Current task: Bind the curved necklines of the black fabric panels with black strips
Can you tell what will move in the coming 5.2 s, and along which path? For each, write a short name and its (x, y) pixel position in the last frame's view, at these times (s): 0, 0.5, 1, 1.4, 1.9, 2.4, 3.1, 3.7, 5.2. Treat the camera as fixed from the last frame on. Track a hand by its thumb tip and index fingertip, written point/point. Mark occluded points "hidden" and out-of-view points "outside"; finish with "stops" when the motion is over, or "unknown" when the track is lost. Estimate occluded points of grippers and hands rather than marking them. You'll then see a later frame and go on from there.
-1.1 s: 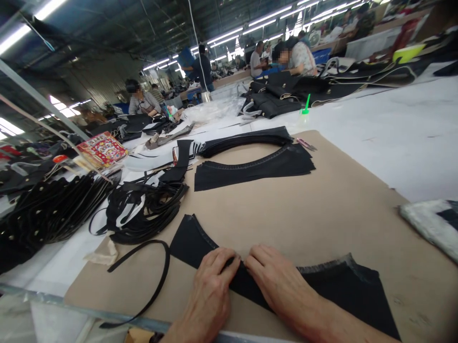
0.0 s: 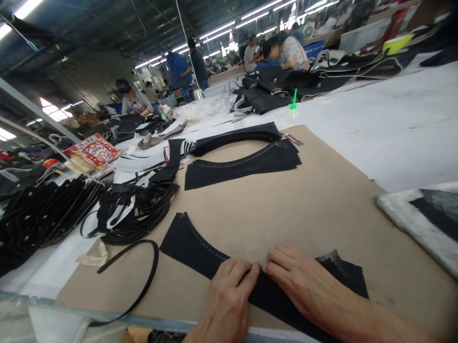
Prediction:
black curved fabric panel: (262, 293) (267, 292) (241, 278) (240, 276) (245, 279) (245, 280) (245, 277) stops
left hand: (244, 284)/(261, 265) (251, 289)/(269, 269) (277, 293)/(291, 272) (286, 288)/(299, 271) (294, 285)/(310, 267) (292, 284)/(314, 265) (300, 287)/(326, 263) (305, 287)/(329, 263) (313, 284)/(336, 264)
right hand: (277, 276)/(268, 283) (297, 274)/(299, 289) (304, 275)/(308, 287) (323, 272)/(329, 285) (336, 272)/(342, 281) (342, 274)/(328, 267) (363, 276)/(341, 275) (372, 272)/(341, 269) (397, 282)/(352, 275)

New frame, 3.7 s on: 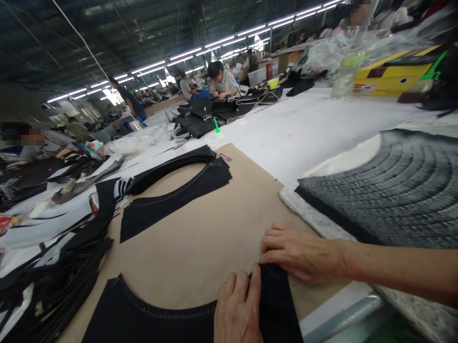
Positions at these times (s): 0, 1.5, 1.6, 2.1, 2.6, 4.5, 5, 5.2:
black curved fabric panel: (183, 327) (183, 329) (184, 329) (184, 329) (185, 331) (187, 216) (189, 192) (174, 202)
left hand: (246, 302)/(257, 267) (250, 296)/(261, 266) (249, 295)/(261, 266) (255, 293)/(261, 267) (256, 293)/(263, 268) (140, 232)/(143, 227) (152, 220)/(158, 212) (171, 222)/(170, 215)
right hand: (279, 262)/(262, 269) (290, 263)/(266, 273) (291, 258)/(266, 269) (290, 267)/(264, 272) (291, 275)/(264, 274) (219, 176)/(215, 178) unknown

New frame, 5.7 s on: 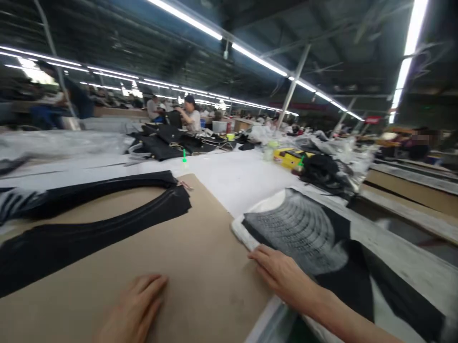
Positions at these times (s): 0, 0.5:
left hand: (154, 291)/(168, 280) (299, 293)/(321, 284)
right hand: (264, 266)/(253, 264) (346, 299)/(330, 282)

